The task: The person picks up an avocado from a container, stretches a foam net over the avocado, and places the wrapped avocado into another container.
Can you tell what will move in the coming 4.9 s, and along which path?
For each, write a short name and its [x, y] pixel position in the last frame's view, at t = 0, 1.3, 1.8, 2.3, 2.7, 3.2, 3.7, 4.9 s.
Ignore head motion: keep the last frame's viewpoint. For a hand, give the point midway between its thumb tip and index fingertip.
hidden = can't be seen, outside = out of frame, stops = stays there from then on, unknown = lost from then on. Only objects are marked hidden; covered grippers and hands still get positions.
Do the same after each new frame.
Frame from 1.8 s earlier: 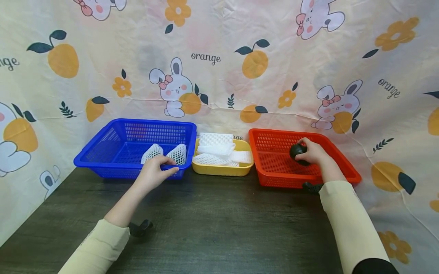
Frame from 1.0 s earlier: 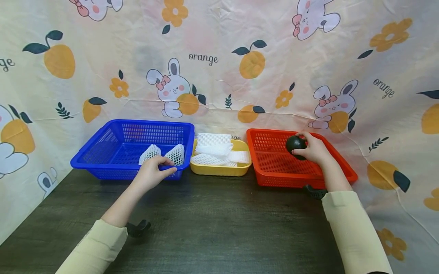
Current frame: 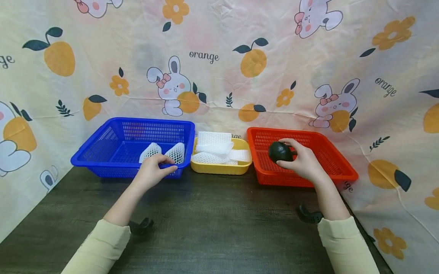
dark green avocado: [281, 153] [255, 185] [251, 191] [248, 198] stops
right hand: [278, 153] [250, 186] [246, 193] [243, 199] [242, 202] [242, 202] [242, 201] [245, 199]

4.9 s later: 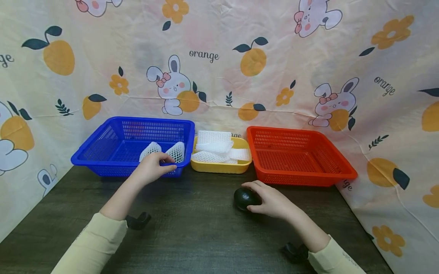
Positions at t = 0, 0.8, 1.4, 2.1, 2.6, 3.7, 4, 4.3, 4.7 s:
white foam net sleeve: [215, 148] [215, 148] [215, 148] [215, 148] [215, 148] [221, 148] [221, 148] [220, 146] [219, 139]
left hand: [174, 166] [176, 162] [183, 156] [199, 146] [207, 142] [217, 147] [217, 146] [217, 143] [215, 135]
right hand: [245, 198] [248, 187] [253, 169] [246, 148] [236, 141] [229, 145] [228, 146] [228, 142] [228, 135]

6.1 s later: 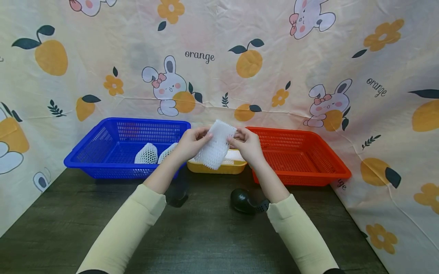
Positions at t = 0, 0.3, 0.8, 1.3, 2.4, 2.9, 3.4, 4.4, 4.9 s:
white foam net sleeve: [215, 145] [217, 153] [216, 165] [213, 171] [205, 176] [204, 178] [209, 175] [206, 172] [203, 172]
left hand: [212, 132] [210, 139] [210, 153] [208, 160] [199, 160] [202, 164] [213, 170] [202, 165] [198, 163]
right hand: [227, 133] [229, 143] [229, 156] [228, 162] [223, 179] [224, 179] [224, 175] [223, 177] [220, 180]

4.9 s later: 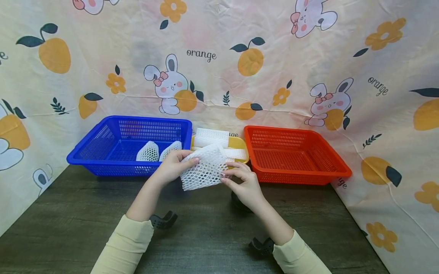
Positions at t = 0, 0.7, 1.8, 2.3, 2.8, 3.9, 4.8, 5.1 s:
dark green avocado: [239, 202] [239, 202] [239, 202] [239, 202] [239, 202] [243, 198] [245, 191] [246, 189]
white foam net sleeve: [204, 170] [207, 176] [206, 179] stops
left hand: [199, 160] [206, 167] [209, 174] [206, 172] stops
right hand: [221, 178] [225, 176] [224, 180] [237, 177] [239, 185] [236, 194] [238, 189] [239, 187]

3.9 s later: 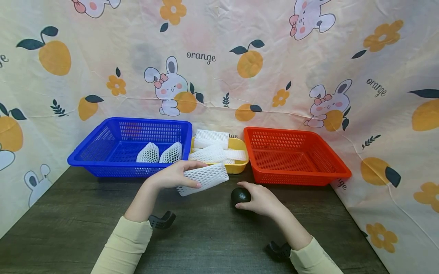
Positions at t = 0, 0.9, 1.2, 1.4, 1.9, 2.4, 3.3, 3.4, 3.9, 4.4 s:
dark green avocado: [243, 199] [244, 192] [246, 189] [246, 187] [247, 181] [248, 176] [250, 171] [250, 171] [247, 171] [242, 173]
right hand: [236, 195] [238, 190] [238, 188] [239, 186] [243, 180] [247, 175] [252, 169] [252, 168] [251, 168] [247, 170]

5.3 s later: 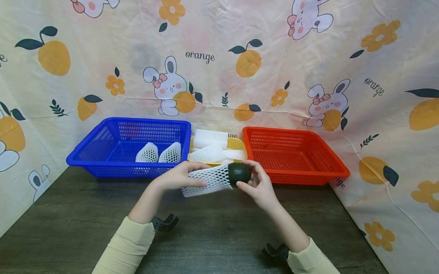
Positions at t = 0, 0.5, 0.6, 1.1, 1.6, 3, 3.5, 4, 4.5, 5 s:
dark green avocado: [235, 175] [231, 177] [230, 177] [227, 177] [223, 176] [219, 182] [219, 184] [221, 180] [222, 175] [224, 174]
white foam net sleeve: [208, 180] [210, 181] [211, 181] [210, 180] [210, 178] [215, 182] [217, 185] [219, 181] [222, 175] [224, 174]
left hand: [210, 177] [213, 179] [213, 179] [213, 178] [212, 171] [219, 176] [220, 178] [219, 176] stops
right hand: [238, 173] [234, 176] [234, 176] [233, 175] [234, 173] [235, 177] [229, 178] [231, 179] [236, 173] [238, 173]

